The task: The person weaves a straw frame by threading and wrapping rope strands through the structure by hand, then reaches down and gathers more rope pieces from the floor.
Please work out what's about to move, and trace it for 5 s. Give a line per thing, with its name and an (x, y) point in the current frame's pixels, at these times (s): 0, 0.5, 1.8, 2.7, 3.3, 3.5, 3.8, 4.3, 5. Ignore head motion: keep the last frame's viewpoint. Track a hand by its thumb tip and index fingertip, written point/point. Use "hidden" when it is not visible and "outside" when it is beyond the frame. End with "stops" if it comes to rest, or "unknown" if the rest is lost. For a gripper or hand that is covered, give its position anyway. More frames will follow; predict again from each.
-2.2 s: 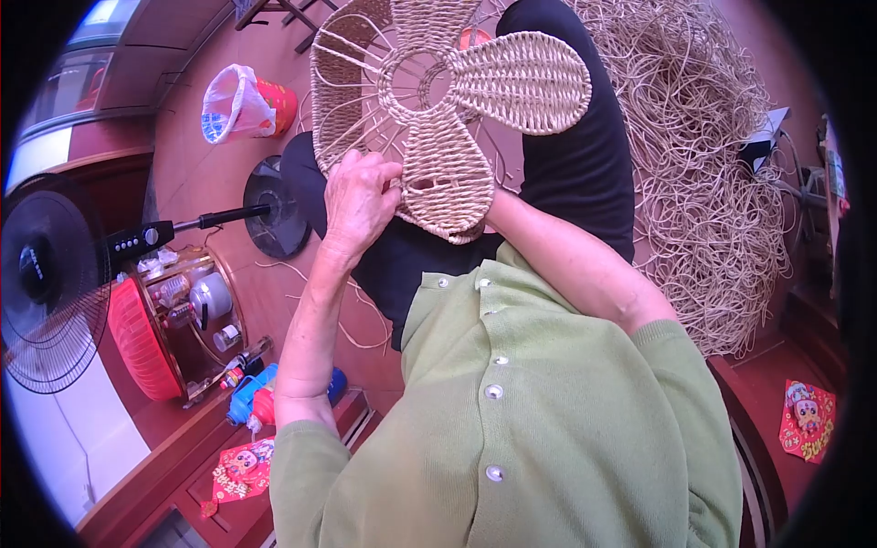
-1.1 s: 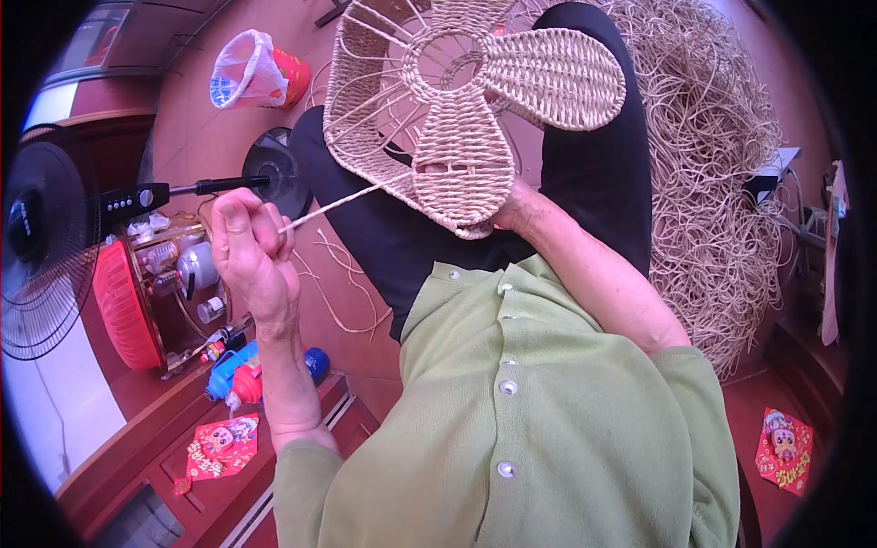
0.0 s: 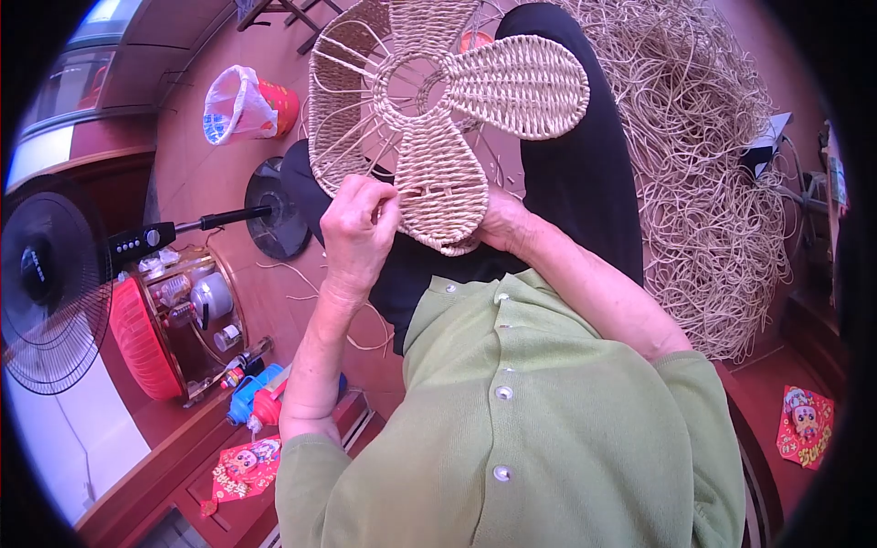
short straw weaving strand: (406, 196) (435, 191) (465, 201) (519, 196) (508, 172) (512, 185) (494, 181) (512, 197) (498, 171)
left hand: (393, 196)/(395, 191) (421, 196)/(421, 187) (390, 220)/(381, 203) (501, 210)/(504, 190) (467, 197)/(466, 186) (474, 198)/(477, 188) (472, 208)/(487, 187) (484, 220)/(467, 196) (481, 212)/(477, 182)
right hand: (429, 189)/(418, 185) (450, 187)/(435, 179) (482, 208)/(484, 220) (562, 186)/(536, 202) (502, 190)/(476, 187) (497, 194)/(472, 186) (496, 193)/(473, 184) (522, 192)/(510, 187) (509, 165)/(505, 168)

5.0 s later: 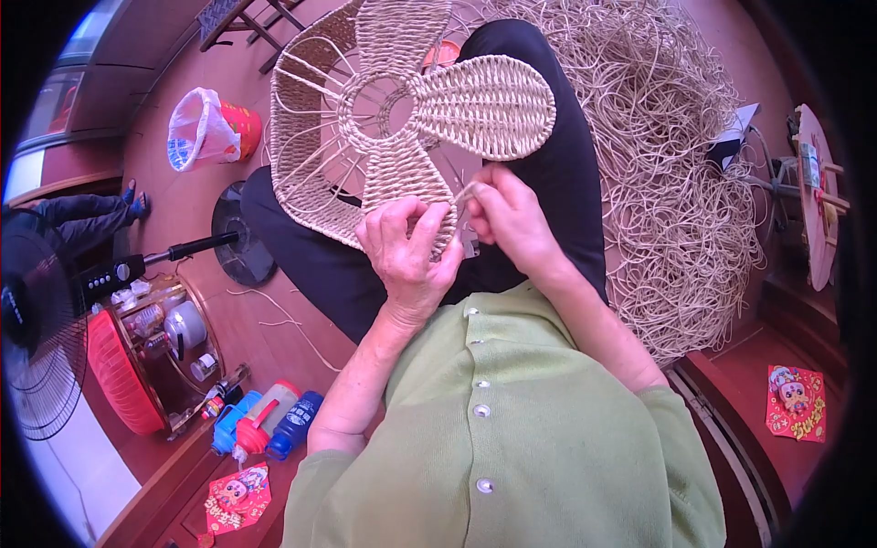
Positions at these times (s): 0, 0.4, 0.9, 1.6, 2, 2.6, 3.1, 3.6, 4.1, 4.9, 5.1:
short straw weaving strand: (463, 193) (482, 162) (408, 272) (403, 237) (419, 229) (444, 215) (466, 203) (458, 207) (424, 212) (414, 213) (411, 211)
left hand: (447, 236)/(442, 207) (453, 237)/(451, 207) (454, 230)/(445, 213) (409, 221)/(415, 210) (413, 223)/(425, 208) (413, 220)/(423, 206) (436, 232)/(400, 182) (461, 229)/(410, 177) (409, 217)/(408, 210) (381, 233)/(380, 209) (387, 235)/(388, 219)
right hand: (474, 187)/(470, 189) (495, 184)/(492, 206) (425, 271)/(429, 266) (457, 202)/(429, 200) (445, 208)/(424, 199) (437, 211)/(416, 200) (492, 192)/(467, 199) (484, 189)/(481, 214) (468, 201)/(443, 201) (425, 212)/(416, 194) (419, 218)/(414, 205)

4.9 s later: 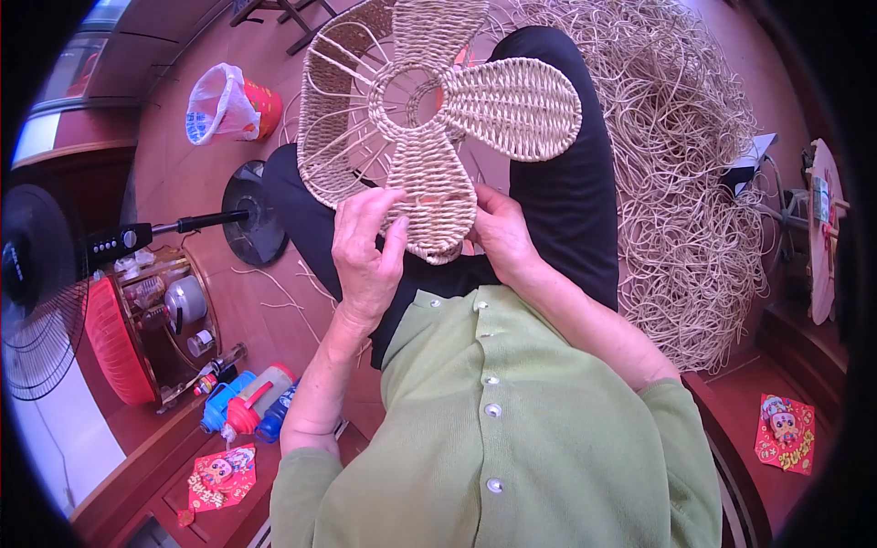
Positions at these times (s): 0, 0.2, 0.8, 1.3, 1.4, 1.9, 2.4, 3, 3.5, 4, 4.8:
woven straw frame with petal pattern: (414, 110) (413, 111) (412, 112) (414, 110) (413, 111) (412, 115) (414, 114) (414, 115) (408, 113) (403, 111) (485, 100)
short straw weaving strand: (436, 204) (434, 202) (432, 197) (426, 206) (425, 207) (420, 211) (419, 211) (418, 207) hidden hidden hidden
left hand: (403, 220)/(405, 196) (408, 223)/(411, 206) (419, 206)/(420, 197) (415, 213)/(413, 211) (415, 212)/(411, 211) (410, 215)/(405, 216) (413, 218)/(405, 218) (410, 215)/(407, 202) (374, 211)/(357, 185) (392, 200)/(390, 194) (373, 348)/(367, 344)
right hand: (447, 204)/(439, 186) (440, 209)/(436, 196) (438, 207)/(429, 187) (479, 189)/(469, 189) (473, 191)/(465, 192) (442, 203)/(429, 195) (437, 200)/(425, 195) (443, 196)/(425, 194) (438, 197)/(425, 190) (468, 179)/(439, 189) (576, 151)/(573, 139)

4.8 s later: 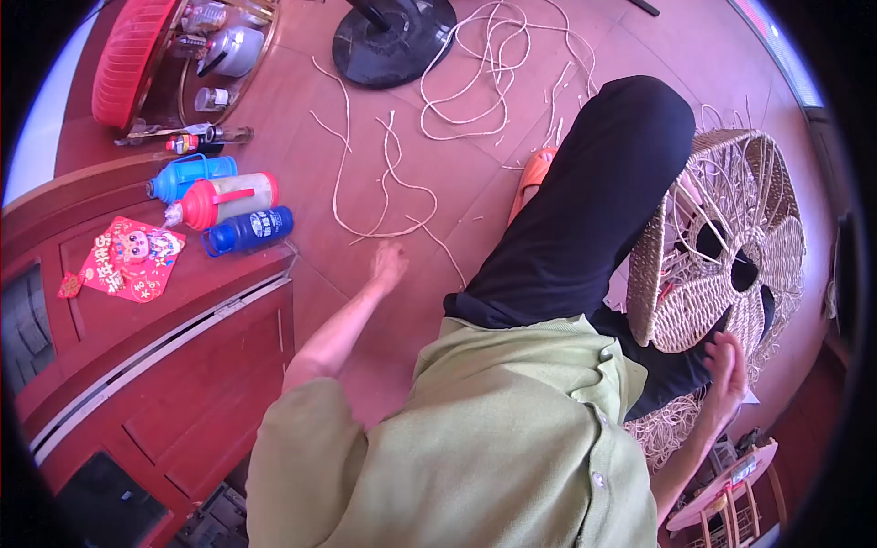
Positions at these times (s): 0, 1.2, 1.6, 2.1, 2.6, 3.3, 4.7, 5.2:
woven straw frame with petal pattern: (724, 249) (737, 251) (734, 242) (730, 245) (727, 262) (714, 271) (743, 245) (741, 272)
cut piece of straw rope: (554, 99) (554, 99) (554, 99) (554, 99) (554, 99) (554, 99) (725, 218) (716, 387)
left hand: (408, 258)/(403, 247) (412, 212)/(398, 207) (386, 197)/(384, 191) (434, 208)/(431, 198) (476, 158)/(472, 138) (559, 125)/(559, 116) (773, 246)/(789, 247) (748, 343)/(750, 343)
right hand: (728, 346)/(727, 331) (759, 336)/(755, 329) (760, 340)/(756, 330) (753, 340)/(750, 329) (748, 345)/(743, 335) (748, 344)/(740, 339) (740, 374)/(769, 339) (718, 462)/(712, 456)

